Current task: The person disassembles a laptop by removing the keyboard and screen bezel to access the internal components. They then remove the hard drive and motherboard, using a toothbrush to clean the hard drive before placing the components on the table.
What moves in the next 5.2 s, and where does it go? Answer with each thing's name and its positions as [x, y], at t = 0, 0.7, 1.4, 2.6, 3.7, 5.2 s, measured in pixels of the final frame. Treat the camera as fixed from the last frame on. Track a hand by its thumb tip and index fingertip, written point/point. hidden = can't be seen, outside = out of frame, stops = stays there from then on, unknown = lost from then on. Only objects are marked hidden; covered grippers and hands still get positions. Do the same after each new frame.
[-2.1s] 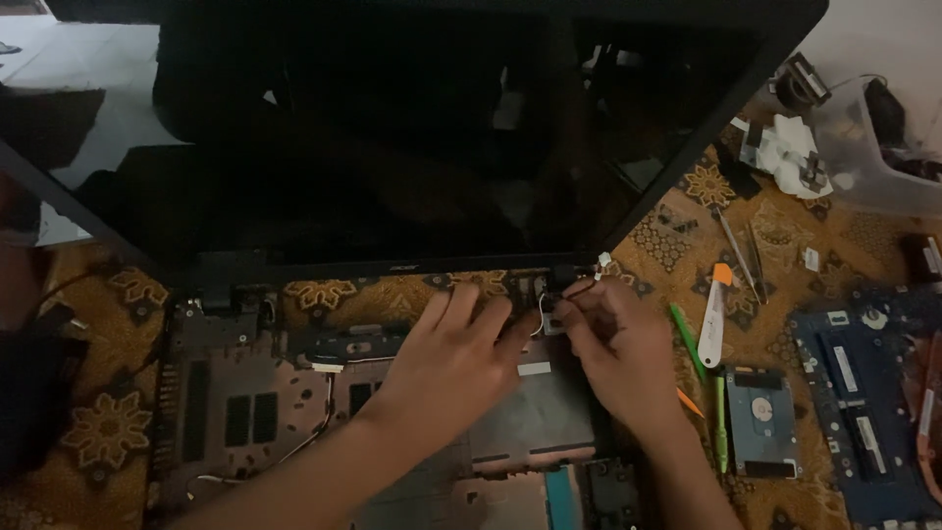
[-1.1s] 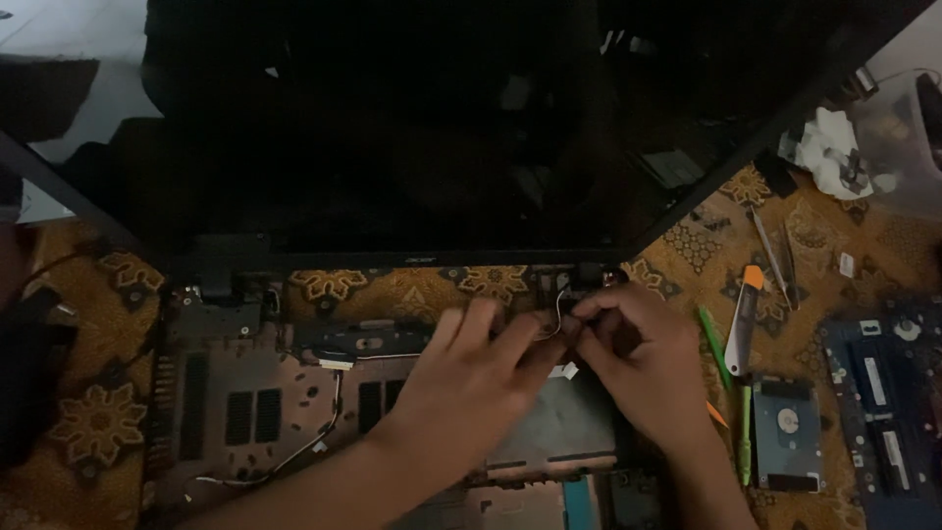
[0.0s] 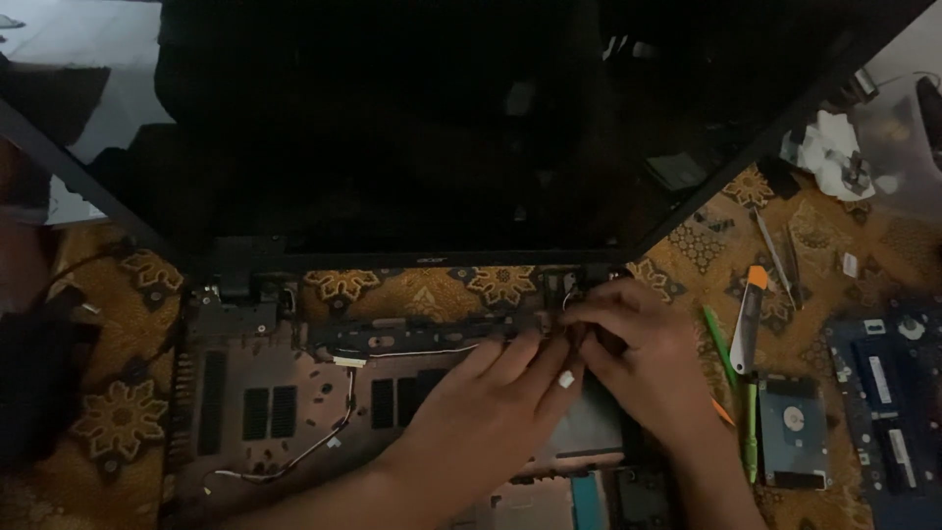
thin cable with white connector: [571, 339] [568, 350] [568, 353] [556, 349] [542, 341] [494, 349]
left hand: [554, 410]/[571, 365] [511, 326]/[539, 303] [530, 329]/[552, 311] [532, 344]/[552, 316] [498, 329]/[498, 323] [484, 331]/[472, 340]
right hand: [588, 325]/[564, 315] [573, 347]/[571, 318] [567, 352]/[571, 327] [573, 358]/[574, 338] [568, 356]/[565, 338] [558, 362]/[521, 342]

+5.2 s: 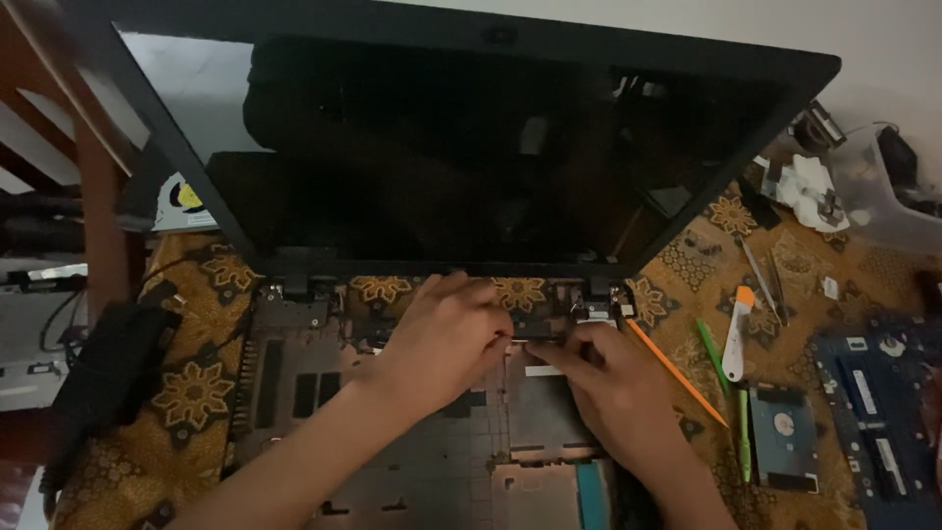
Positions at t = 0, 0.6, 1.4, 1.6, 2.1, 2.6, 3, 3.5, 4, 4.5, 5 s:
left hand: [502, 333]/[492, 341] [503, 341]/[506, 335] [511, 350]/[497, 356] [495, 351]/[492, 353] [502, 355]/[500, 347] [496, 352]/[490, 355] [494, 351]/[495, 352] [481, 355]/[492, 348] [483, 345]/[492, 332] [332, 397]/[341, 338] [170, 346]/[161, 300]
right hand: [566, 358]/[534, 339] [561, 369]/[533, 339] [562, 363]/[538, 342] [560, 364]/[537, 342] [558, 364]/[540, 341] [559, 365]/[538, 341] [559, 365]/[540, 342] [559, 364]/[541, 338] [562, 363]/[551, 341] [563, 366]/[556, 341] [579, 369]/[577, 339]

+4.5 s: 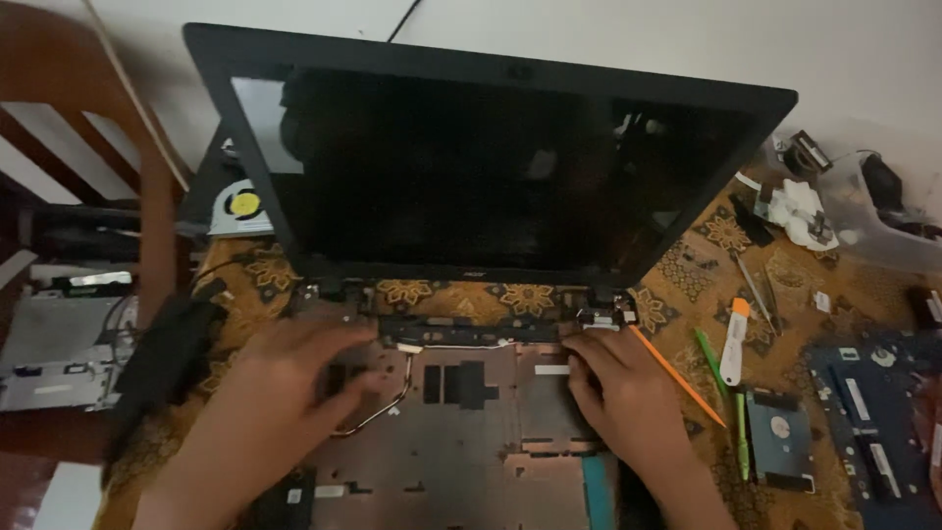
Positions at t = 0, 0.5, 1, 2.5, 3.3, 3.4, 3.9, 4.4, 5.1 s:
blue 2.5-inch hard drive: [779, 437] [779, 437] [779, 437] [779, 437] [787, 441] [789, 444] [746, 456] outside outside
left hand: [368, 377]/[376, 327] [240, 322]/[233, 284] [242, 158]/[285, 155] [295, 227]/[243, 176] [315, 410]/[313, 380] [313, 412]/[313, 380] [394, 432]/[387, 397] outside/[522, 529] outside
right hand: [573, 362]/[566, 339] [587, 365]/[585, 338] [643, 406]/[652, 399] [648, 409]/[657, 391] [763, 461]/[823, 410] [764, 462]/[851, 426] [686, 482]/[794, 411] [618, 491]/[573, 447] outside

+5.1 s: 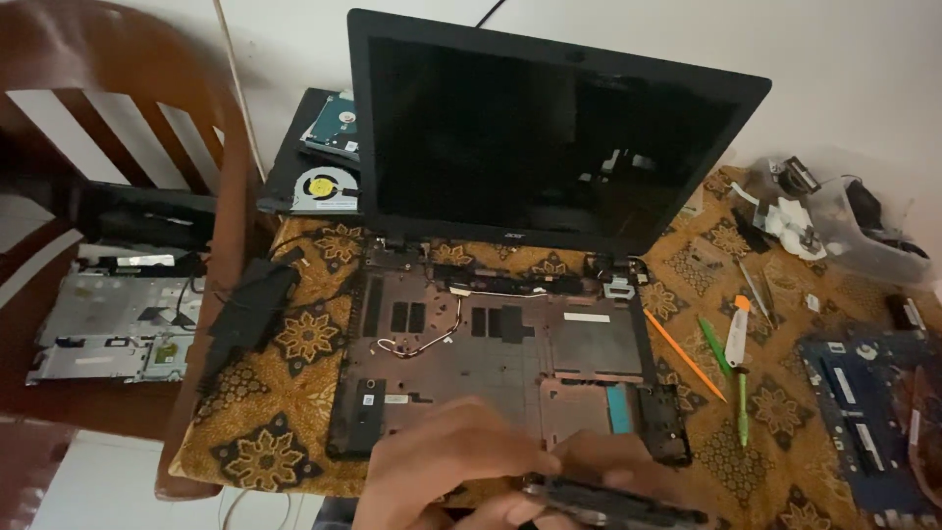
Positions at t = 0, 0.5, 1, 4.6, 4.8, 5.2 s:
blue 2.5-inch hard drive: [611, 501] [586, 492] [560, 467] hidden [485, 333] [524, 324]
white toothbrush: hidden hidden hidden outside outside [639, 289]
left hand: [542, 469]/[557, 461] [510, 471]/[515, 427] [531, 436]/[540, 423] unknown
right hand: [594, 468]/[552, 467] [466, 479]/[495, 470] [501, 485]/[521, 433] outside [935, 186]/[922, 212] [665, 291]/[626, 282]

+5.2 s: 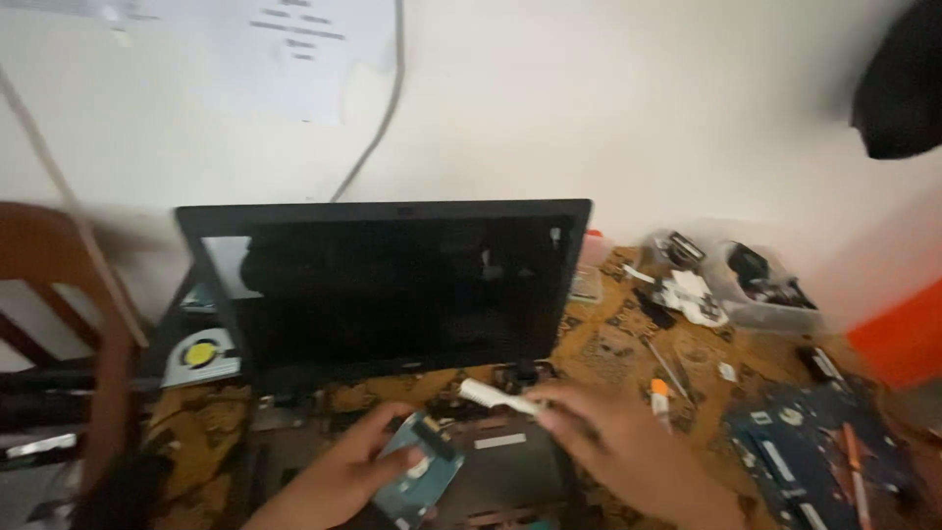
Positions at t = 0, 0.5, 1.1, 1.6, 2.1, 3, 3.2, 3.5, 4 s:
blue 2.5-inch hard drive: [418, 468] [400, 466] [399, 473] [397, 476] [403, 482] [402, 483] [403, 485] [390, 476] [364, 526]
white toothbrush: [527, 408] [471, 438] [465, 445] [460, 433] [471, 433] [457, 456] [473, 435] [484, 458] [448, 485]
left hand: [424, 432]/[431, 426] [399, 436]/[406, 407] [398, 452]/[399, 403] [400, 453]/[416, 429] [408, 463]/[423, 452] [405, 469]/[416, 425] [407, 473]/[424, 435] [397, 461]/[414, 435] [385, 504]/[416, 445]
right hand: [546, 411]/[519, 399] [491, 442]/[467, 417] [492, 453]/[469, 423] [488, 454]/[468, 417] [500, 444]/[475, 418] [490, 462]/[466, 431] [506, 443]/[481, 420] [515, 470]/[487, 443] [491, 481]/[461, 460]

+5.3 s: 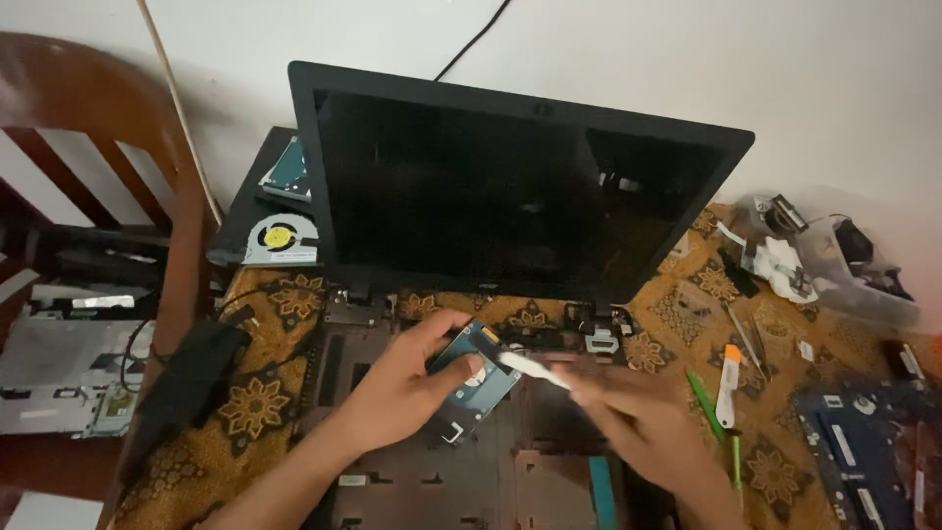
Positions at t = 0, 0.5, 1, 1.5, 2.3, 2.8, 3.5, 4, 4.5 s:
blue 2.5-inch hard drive: [471, 378] [473, 389] [476, 393] [466, 372] [493, 379] [765, 386] [780, 438] [776, 434] [771, 434]
white toothbrush: [558, 380] [560, 372] [584, 344] [704, 340] [662, 340] stops
left hand: [476, 363]/[474, 314] [481, 368]/[489, 338] [490, 366]/[495, 357] [480, 354]/[479, 324] [487, 377]/[494, 323] [488, 370]/[486, 316] [349, 394]/[344, 345] [299, 428]/[301, 409] [315, 424]/[314, 406]
right hand: [582, 398]/[566, 364] [580, 385]/[566, 361] [603, 364]/[593, 323] [708, 355]/[707, 336] [530, 415]/[525, 364] [798, 422]/[796, 406] [808, 472]/[812, 459] [751, 441]/[806, 425] [737, 437]/[829, 433]

